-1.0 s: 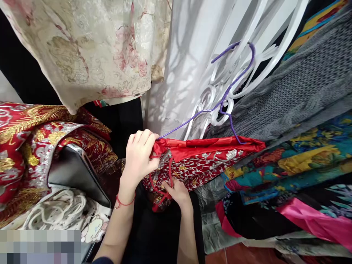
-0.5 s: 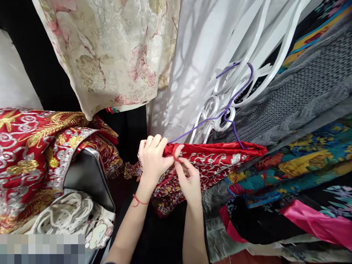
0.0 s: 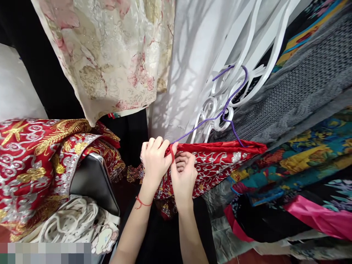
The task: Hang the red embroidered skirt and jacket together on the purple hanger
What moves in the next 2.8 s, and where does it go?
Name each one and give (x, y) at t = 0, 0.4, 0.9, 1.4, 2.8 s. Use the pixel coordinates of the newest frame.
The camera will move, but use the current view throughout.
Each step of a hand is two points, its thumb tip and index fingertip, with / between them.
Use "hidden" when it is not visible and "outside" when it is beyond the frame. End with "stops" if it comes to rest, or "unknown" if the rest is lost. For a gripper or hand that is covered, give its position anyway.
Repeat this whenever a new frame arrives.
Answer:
red embroidered skirt: (205, 167) (205, 167) (209, 167) (202, 168) (198, 174)
left hand: (173, 143)/(168, 151) (173, 141)/(168, 151) (176, 141)/(169, 151) (174, 139)/(169, 150) (148, 134)/(145, 131)
right hand: (173, 157)/(178, 156) (175, 156)/(176, 156) (178, 154)/(177, 163) (169, 173)/(166, 177) (263, 164)/(259, 165)

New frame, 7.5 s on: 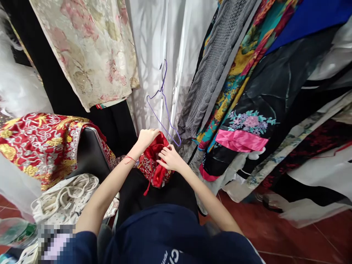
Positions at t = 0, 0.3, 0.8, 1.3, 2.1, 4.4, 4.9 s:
red embroidered skirt: (154, 161) (155, 152) (153, 151) (163, 157) (168, 152) (160, 146) (158, 147)
left hand: (159, 133)/(156, 135) (150, 124)/(147, 124) (144, 119)/(141, 117) (152, 127)/(148, 118) (164, 130)/(160, 133) (116, 108)/(114, 108) (125, 98)/(126, 101)
right hand: (157, 162)/(159, 159) (171, 173)/(172, 164) (172, 158)/(170, 148) (192, 148)/(190, 149) (203, 116)/(196, 115) (182, 116)/(179, 117) (185, 115)/(183, 116)

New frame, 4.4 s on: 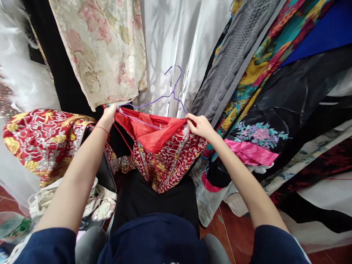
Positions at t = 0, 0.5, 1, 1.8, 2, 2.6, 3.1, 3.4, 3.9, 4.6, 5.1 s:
left hand: (121, 108)/(120, 108) (132, 100)/(132, 102) (136, 107)/(135, 109) (137, 106)/(141, 109) (137, 106)/(139, 107) (138, 122)/(138, 126) (152, 139)/(149, 141) (150, 136)/(149, 137) (151, 130)/(148, 132) (150, 124)/(148, 125) (146, 121)/(144, 126)
right hand: (188, 121)/(184, 122) (191, 121)/(189, 121) (187, 139)/(181, 130) (148, 117)/(148, 107) (145, 122)/(147, 111) (153, 110)/(147, 106) (155, 112)/(149, 109) (154, 111)/(149, 109) (155, 113)/(149, 110) (148, 110)/(149, 112) (149, 122)/(146, 114)

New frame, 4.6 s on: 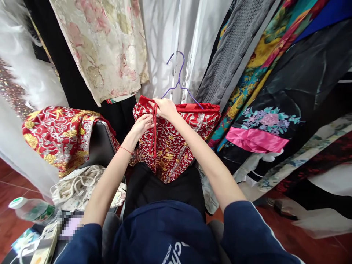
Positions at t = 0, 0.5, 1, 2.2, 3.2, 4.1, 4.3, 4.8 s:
red embroidered skirt: (173, 141) (172, 142) (172, 142) (170, 140) (171, 133) (172, 132) (171, 128) (171, 125)
left hand: (154, 117)/(152, 118) (149, 114)/(148, 119) (151, 115)/(150, 121) (140, 102)/(136, 103) (137, 96)/(139, 102) (147, 134)/(146, 133) (145, 134)/(145, 134) (144, 123)/(148, 122)
right hand: (151, 103)/(152, 105) (152, 114)/(149, 107) (154, 117)/(151, 116) (165, 118)/(163, 107) (204, 93)/(204, 95) (145, 125)/(145, 125) (148, 123)/(149, 126) (148, 119)/(147, 126)

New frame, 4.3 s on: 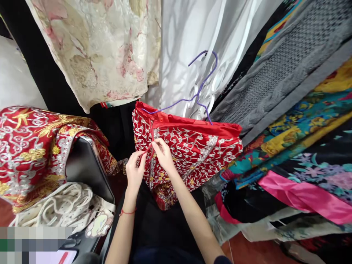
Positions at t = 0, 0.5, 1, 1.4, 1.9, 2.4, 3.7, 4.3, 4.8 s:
red embroidered skirt: (181, 153) (183, 149) (184, 149) (184, 148) (184, 148) (184, 148) (184, 146) (183, 145) (184, 148)
left hand: (146, 156)/(147, 154) (147, 140)/(151, 138) (150, 140)/(151, 134) (151, 134)/(150, 132) (146, 134)/(138, 132) (144, 134)/(142, 135) (124, 117)/(129, 115) (147, 150)/(156, 151) (151, 116)/(152, 109)
right hand: (152, 143)/(153, 146) (152, 138)/(150, 146) (149, 134)/(149, 133) (147, 139)/(145, 140) (149, 138)/(147, 135) (151, 143)/(147, 143) (147, 146)/(146, 148) (149, 126)/(149, 132) (158, 119)/(156, 122)

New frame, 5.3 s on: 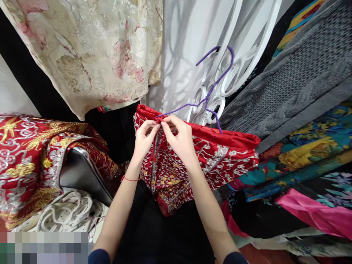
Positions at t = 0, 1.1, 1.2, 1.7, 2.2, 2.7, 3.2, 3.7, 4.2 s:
left hand: (161, 125)/(158, 126) (164, 146)/(159, 141) (165, 145)/(159, 141) (145, 124)/(143, 125) (138, 119)/(143, 126) (132, 119)/(133, 121) (136, 125)/(146, 114) (138, 113)/(141, 111) (142, 112)/(141, 112)
right hand: (163, 123)/(161, 126) (160, 136)/(154, 135) (159, 136)/(153, 136) (170, 132)/(168, 134) (175, 133)/(173, 134) (180, 135)/(178, 137) (213, 144)/(215, 136) (251, 129)/(249, 135) (239, 130)/(229, 135)

